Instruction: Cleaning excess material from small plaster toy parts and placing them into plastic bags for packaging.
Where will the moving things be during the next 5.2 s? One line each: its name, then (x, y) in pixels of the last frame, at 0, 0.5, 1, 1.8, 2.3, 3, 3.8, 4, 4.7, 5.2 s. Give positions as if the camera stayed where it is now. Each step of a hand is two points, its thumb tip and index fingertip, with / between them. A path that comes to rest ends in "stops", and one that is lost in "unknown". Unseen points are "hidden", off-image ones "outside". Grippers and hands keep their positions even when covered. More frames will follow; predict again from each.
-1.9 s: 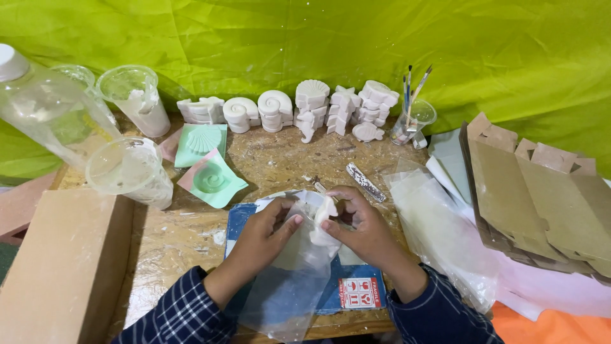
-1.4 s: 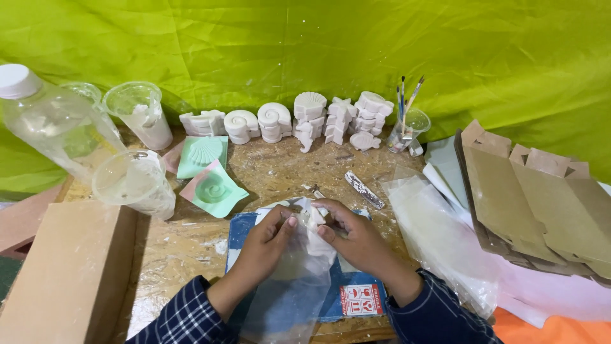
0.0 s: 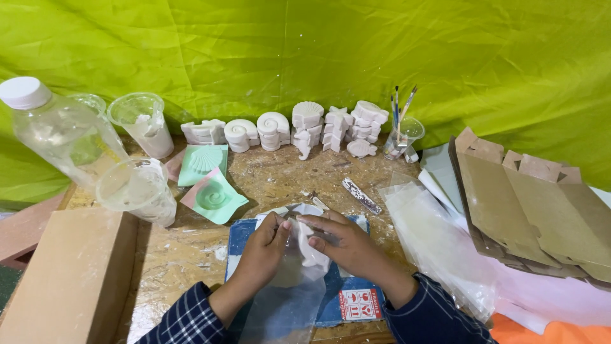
white plaster dolphin figure: (307, 245) (303, 236) (303, 241) (306, 239) (311, 242) (310, 255) (307, 256) (308, 258) (308, 274) (325, 228)
small clear plastic bag: (288, 285) (293, 278) (296, 279) (301, 279) (308, 277) (304, 278) (305, 284) (306, 286) (302, 295) (314, 258)
left hand: (288, 220)/(285, 238) (277, 213)/(279, 229) (282, 215)/(283, 231) (281, 214)/(292, 218) (282, 214)/(287, 224) (282, 217)/(287, 226) (284, 219)/(287, 219) (283, 221)/(288, 220) (283, 225)/(285, 222) (303, 240)/(323, 231)
right hand: (309, 240)/(298, 218) (313, 236)/(305, 216) (309, 240)/(301, 217) (317, 226)/(321, 233) (323, 220)/(326, 226) (319, 223)/(322, 231) (310, 247)/(299, 225) (312, 247)/(298, 231) (310, 258)/(297, 245) (330, 216)/(321, 207)

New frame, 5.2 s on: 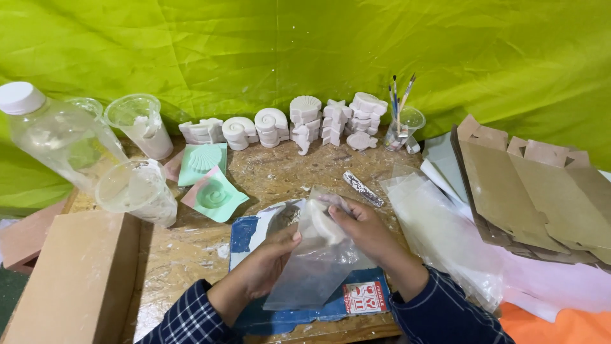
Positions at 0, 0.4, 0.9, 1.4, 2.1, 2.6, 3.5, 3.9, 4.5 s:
white plaster dolphin figure: (326, 223) (323, 226) (329, 237) (330, 236) (334, 246) (326, 239) (332, 253) (333, 262) (332, 280)
small clear plastic bag: (315, 253) (315, 260) (314, 262) (313, 262) (325, 260) (319, 251) (332, 239) (332, 240) (336, 235)
left hand: (302, 235)/(322, 226) (310, 246)/(324, 226) (311, 253)/(326, 233) (312, 251)/(325, 234) (326, 280)/(326, 239) (321, 267)/(327, 237) (321, 277)/(331, 249) (323, 284)/(332, 252) (325, 304)/(341, 247)
right hand: (330, 211)/(321, 202) (336, 203)/(332, 212) (342, 203)/(346, 211) (333, 213)/(332, 216) (339, 209)/(341, 214) (313, 201)/(312, 200) (331, 187)/(332, 184) (331, 185)/(332, 185) (339, 182)/(340, 179)

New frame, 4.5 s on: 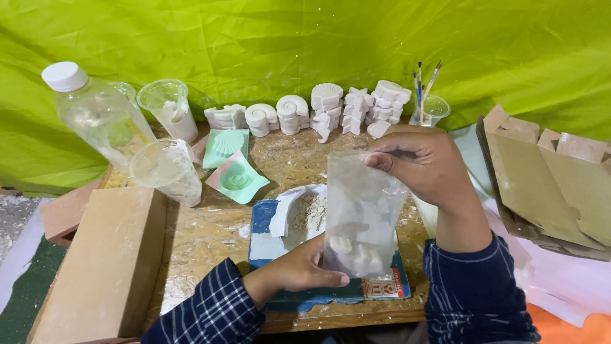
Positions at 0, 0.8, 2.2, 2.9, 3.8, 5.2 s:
white plaster dolphin figure: (357, 257) (303, 192) (335, 182) (329, 175) (321, 181) (327, 191)
small clear plastic bag: (362, 214) (283, 147) (302, 185) (290, 188) (283, 192) (310, 173)
left hand: (350, 279)/(365, 228) (309, 197)/(302, 179) (318, 199)/(308, 193) (316, 195)/(307, 192) (319, 184)/(312, 184) (300, 198)/(303, 197)
right hand: (367, 161)/(368, 159) (319, 197)/(311, 145) (351, 161)/(353, 152) (342, 177)/(347, 167) (337, 185)/(342, 167) (327, 194)/(343, 165)

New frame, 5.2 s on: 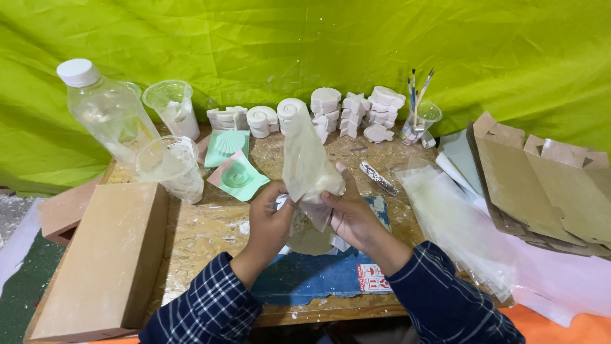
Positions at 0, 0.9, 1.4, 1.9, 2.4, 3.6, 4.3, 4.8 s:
white plaster dolphin figure: (325, 187) (310, 203) (317, 213) hidden hidden hidden hidden hidden
small clear plastic bag: (309, 170) (312, 169) (321, 179) (330, 170) (333, 158) (329, 162) (323, 151) (317, 155)
left hand: (300, 192)/(302, 192) (284, 176)/(294, 181) (291, 182)/(304, 184) (324, 202)/(313, 180) (310, 196)/(303, 177) (324, 185)/(313, 155) (318, 184)/(309, 164) (316, 181)/(310, 172)
right hand: (325, 191)/(340, 165) (325, 190)/(324, 186) (359, 171)/(352, 171) (356, 173)/(352, 177) (360, 175)/(355, 176) (358, 155)/(353, 153) (322, 180)/(325, 176) (347, 164)/(359, 141)

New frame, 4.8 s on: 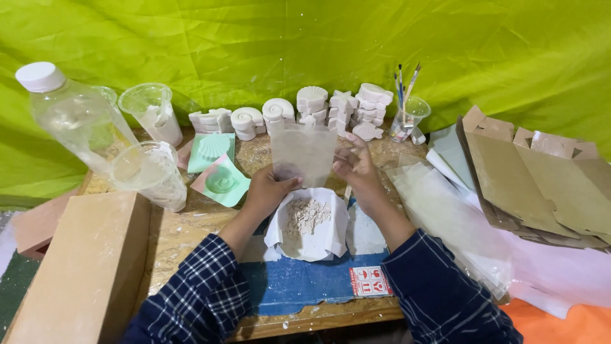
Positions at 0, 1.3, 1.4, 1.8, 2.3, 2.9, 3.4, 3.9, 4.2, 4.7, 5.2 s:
small clear plastic bag: (304, 155) (319, 165) (319, 164) (312, 166) (317, 170) (312, 156) (307, 167) (309, 176) stops
left hand: (303, 183)/(297, 173) (302, 175)/(305, 182) (300, 175)/(304, 182) (297, 169)/(298, 166) (294, 174)/(298, 172) (287, 172)/(289, 168) (285, 168)/(286, 164) (290, 170)/(293, 165) (291, 173)/(294, 165) (289, 174)/(284, 157) (285, 170)/(285, 166)
right hand: (334, 163)/(346, 138) (347, 151)/(336, 152) (357, 148)/(344, 146) (331, 168)/(327, 167) (343, 162)/(340, 151) (340, 163)/(350, 142) (329, 168)/(334, 158) (330, 163)/(334, 155) (328, 169)/(326, 159) (326, 173)/(328, 166) (338, 164)/(333, 164)

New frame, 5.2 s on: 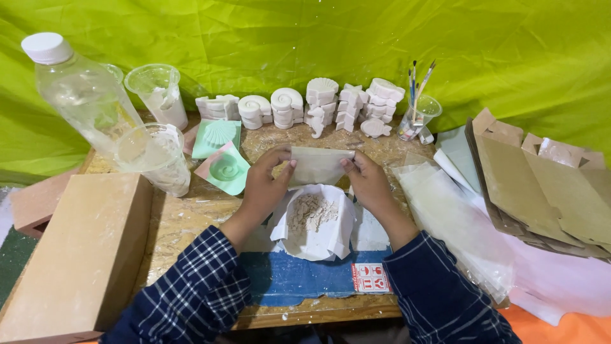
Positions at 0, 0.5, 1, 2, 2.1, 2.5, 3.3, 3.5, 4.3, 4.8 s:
white plaster dolphin figure: hidden hidden hidden (317, 176) (318, 177) (314, 172) (308, 164) (309, 168) stops
small clear plastic bag: (318, 165) (317, 167) (315, 167) (317, 174) (318, 176) (314, 169) (306, 162) (310, 166) stops
left hand: (294, 161)/(293, 157) (290, 161)/(294, 161) (288, 160)/(290, 160) (296, 176)/(307, 161) (302, 180)/(308, 165) (298, 170)/(296, 158) (286, 150)/(286, 152) (294, 148)/(298, 151) (288, 163)/(290, 141) (287, 168)/(285, 145)
right hand: (347, 159)/(342, 158) (346, 160)/(343, 163) (329, 171)/(334, 166) (340, 172)/(334, 168) (340, 171)/(335, 170) (337, 157)/(334, 151) (330, 163)/(334, 158) (324, 167)/(332, 159) (328, 167)/(340, 156) (328, 168)/(341, 155)

